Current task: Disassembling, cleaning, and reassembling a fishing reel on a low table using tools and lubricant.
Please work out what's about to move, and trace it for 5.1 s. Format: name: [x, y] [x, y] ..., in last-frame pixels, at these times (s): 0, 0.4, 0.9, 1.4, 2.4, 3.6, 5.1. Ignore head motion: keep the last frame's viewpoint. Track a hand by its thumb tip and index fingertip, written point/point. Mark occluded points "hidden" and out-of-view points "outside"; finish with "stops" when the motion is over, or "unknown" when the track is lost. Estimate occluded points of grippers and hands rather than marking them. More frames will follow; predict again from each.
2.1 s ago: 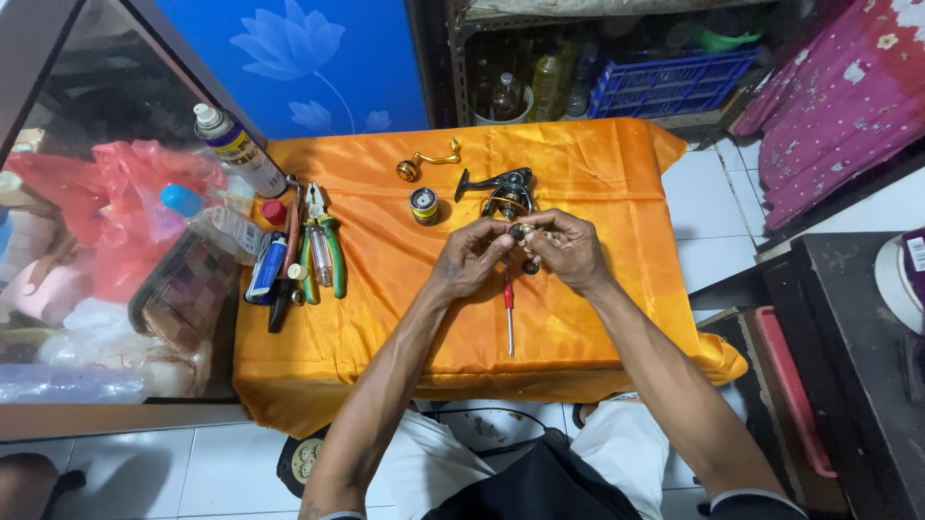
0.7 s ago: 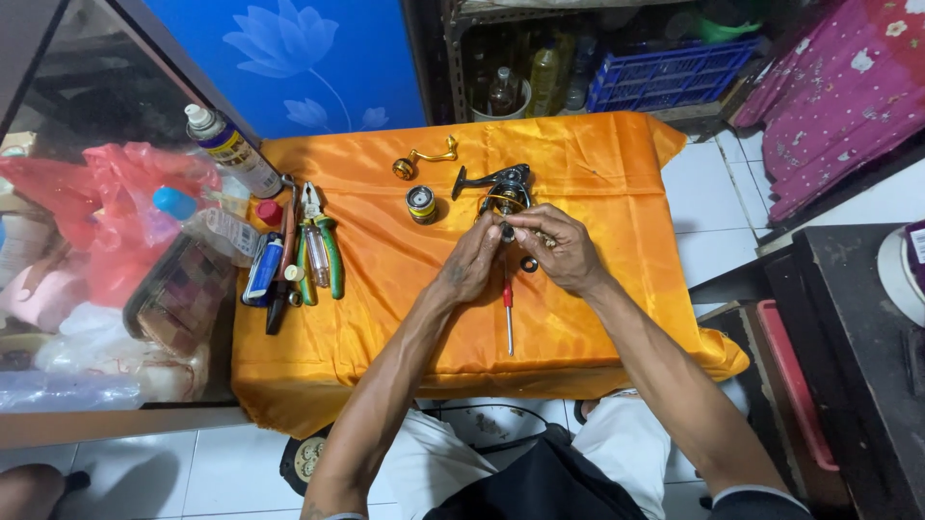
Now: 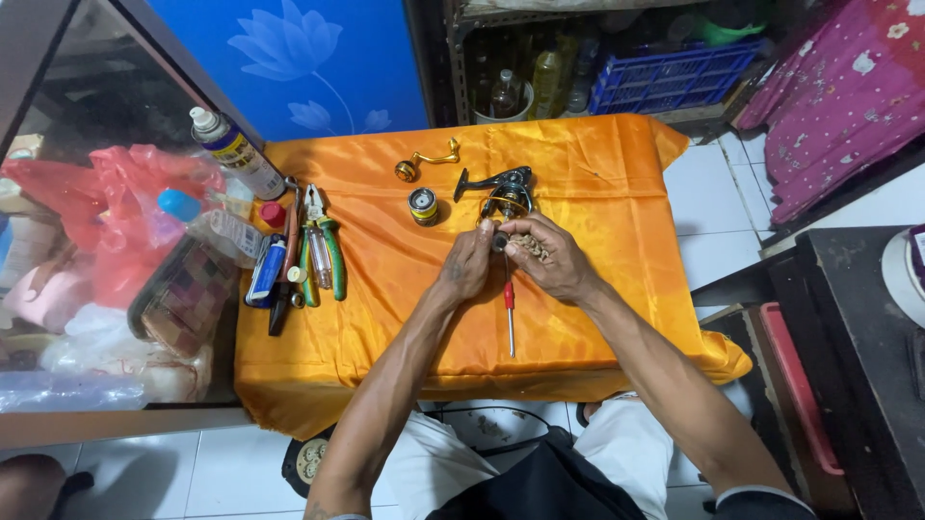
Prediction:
crumpled stained tissue: [530, 247] [526, 250] [525, 248] [541, 239] [532, 249] [542, 241] [548, 235]
left hand: [487, 221]/[505, 255] [482, 215]/[491, 261] [486, 216]/[500, 260] [495, 221]/[510, 253] [493, 221]/[501, 264] [495, 218]/[501, 258] [508, 231]/[500, 251]
right hand: [506, 245]/[501, 225] [505, 249]/[495, 229] [502, 250]/[496, 232] [517, 229]/[508, 220] [505, 253]/[500, 227] [509, 239]/[513, 220] [518, 232]/[514, 219]

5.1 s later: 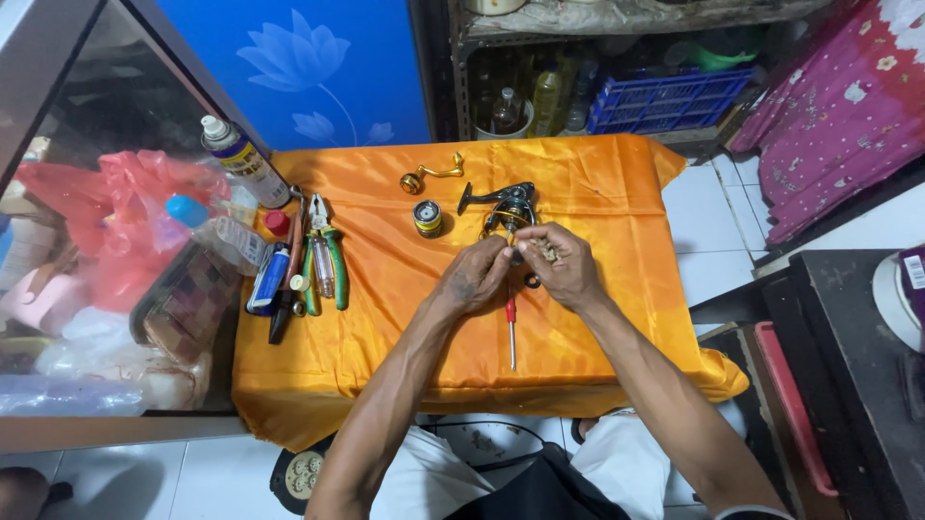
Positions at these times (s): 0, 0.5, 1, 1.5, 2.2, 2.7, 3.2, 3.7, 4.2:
left hand: [509, 247]/[501, 266] [507, 241]/[500, 262] [524, 259]/[520, 234] [521, 262]/[525, 251] [523, 253]/[516, 223] [517, 256]/[491, 196] [523, 253]/[514, 222] stops
right hand: [518, 248]/[514, 235] [518, 252]/[516, 239] [519, 255]/[521, 240] [521, 261]/[526, 250] [522, 251]/[521, 240] [530, 239]/[529, 228] [535, 236]/[533, 225] [523, 246]/[523, 235] [531, 237]/[532, 223]

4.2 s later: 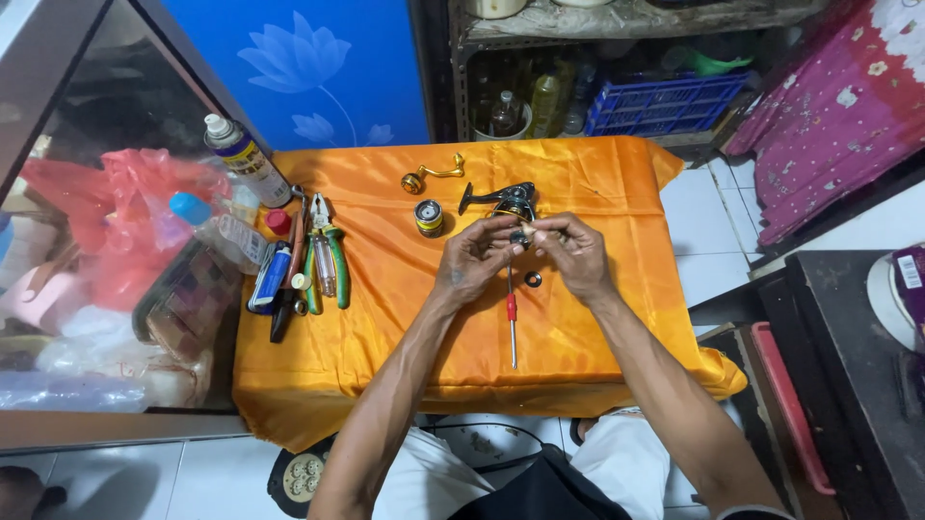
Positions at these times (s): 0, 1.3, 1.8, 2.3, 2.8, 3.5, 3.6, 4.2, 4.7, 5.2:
small round black knob with metal center: [517, 237] [464, 249] [465, 244] [482, 248] [479, 248] [478, 245] [483, 249] [472, 240] [477, 244] [485, 248]
small black ring cap: [533, 279] hidden hidden hidden hidden hidden hidden [496, 304] hidden hidden
crumpled stained tissue: [542, 235] [476, 299] [477, 290] [487, 293] [484, 286] [486, 283] [489, 292] [483, 289] [491, 279] [492, 286]
left hand: [525, 251]/[515, 216] [458, 256]/[459, 237] [454, 245]/[455, 226] [469, 254]/[470, 226] [467, 249]/[469, 223] [467, 249]/[467, 226] [474, 253]/[475, 229] [458, 247]/[458, 224] [469, 250]/[467, 224] [473, 253]/[473, 225]
right hand: [533, 235]/[533, 221] [498, 314]/[478, 294] [551, 289]/[544, 280] [494, 310]/[492, 297] [491, 316]/[480, 307] [489, 309]/[486, 298] [490, 301]/[487, 290] [505, 302]/[499, 291] [491, 316]/[486, 304] [492, 305]/[491, 298]

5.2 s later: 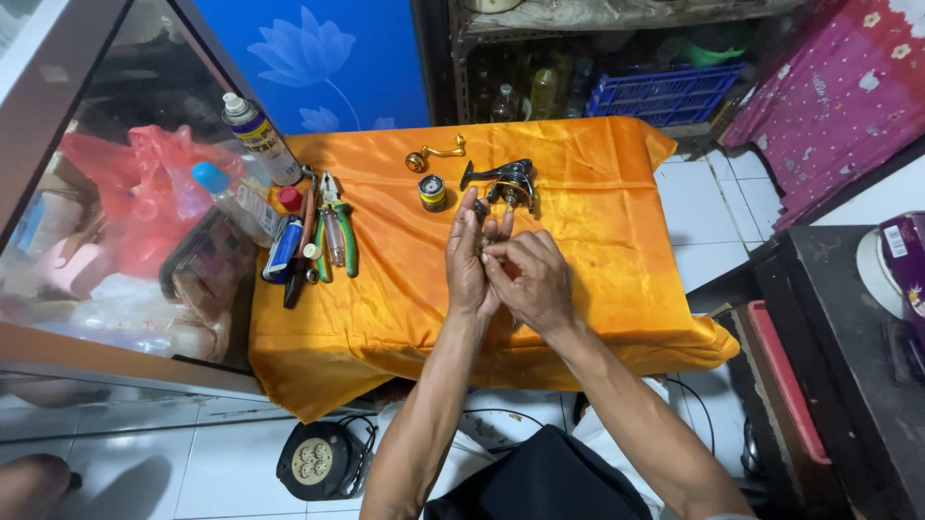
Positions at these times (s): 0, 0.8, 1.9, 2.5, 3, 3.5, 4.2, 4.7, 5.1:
small round black knob with metal center: [480, 209] [468, 207] [484, 213] [475, 215] [460, 221] [502, 225] [500, 225] [492, 217] [491, 221]
crumpled stained tissue: [487, 246] [482, 247] [489, 244] [478, 249] [437, 245] [462, 229] [460, 234] stops
left hand: [469, 213]/[469, 190] [456, 212]/[455, 190] [473, 216]/[474, 195] [464, 219]/[465, 196] [457, 220]/[452, 201] [497, 229]/[490, 196] [496, 232]/[488, 195] [485, 221]/[489, 209] [488, 222]/[491, 216]
right hand: [487, 259]/[486, 252] [512, 245]/[512, 243] [489, 265]/[488, 257] [485, 269]/[483, 259] [544, 234]/[547, 210] [539, 242]/[531, 234] [507, 235]/[506, 221] [504, 225]/[501, 216] [504, 223]/[498, 214]

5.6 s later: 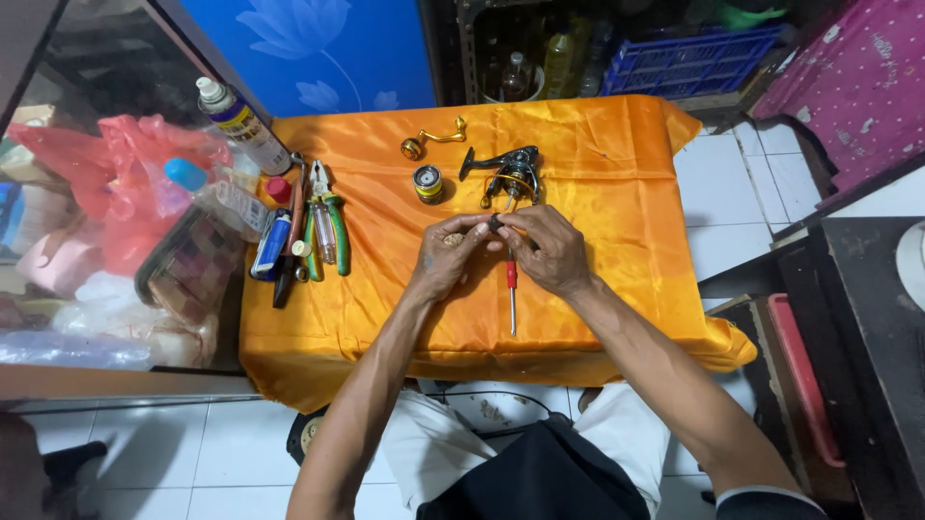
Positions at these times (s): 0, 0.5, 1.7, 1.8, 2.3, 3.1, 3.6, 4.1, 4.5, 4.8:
left hand: [488, 226]/[492, 215] [492, 230]/[502, 214] [466, 218]/[487, 206] [467, 218]/[496, 228] [500, 239]/[509, 223] [477, 218]/[488, 218] [485, 235]/[485, 227] stops

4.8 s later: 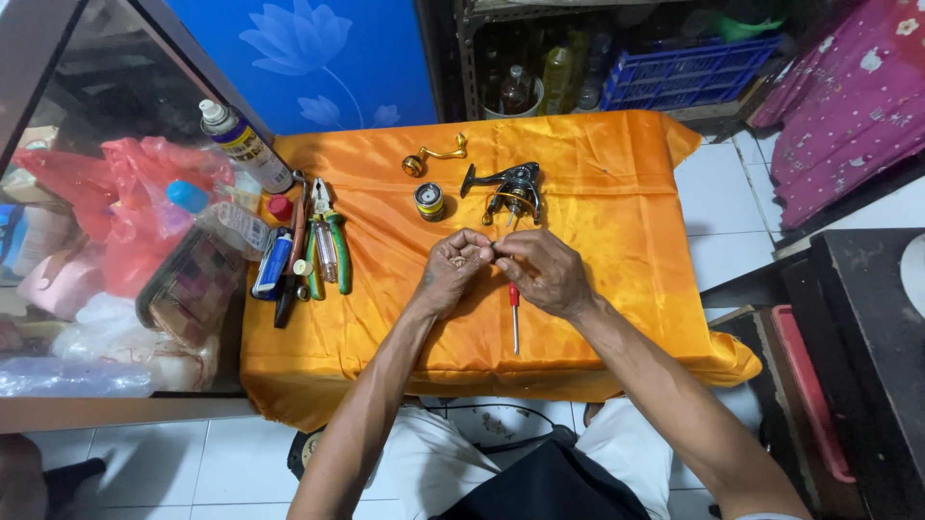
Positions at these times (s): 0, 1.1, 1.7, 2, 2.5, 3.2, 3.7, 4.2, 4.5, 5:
small black ring cap: hidden hidden [541, 261] [531, 249] [493, 244] stops
left hand: [491, 249]/[488, 243] [487, 238]/[494, 231] [474, 231]/[491, 226] [474, 232]/[491, 226] [478, 238]/[489, 233] [490, 247]/[496, 235] stops
right hand: [502, 258]/[499, 245] [526, 237]/[523, 227] [549, 268]/[543, 260] [531, 263]/[532, 241] [502, 254]/[501, 237] [496, 251]/[497, 235] [501, 248]/[501, 241] stops

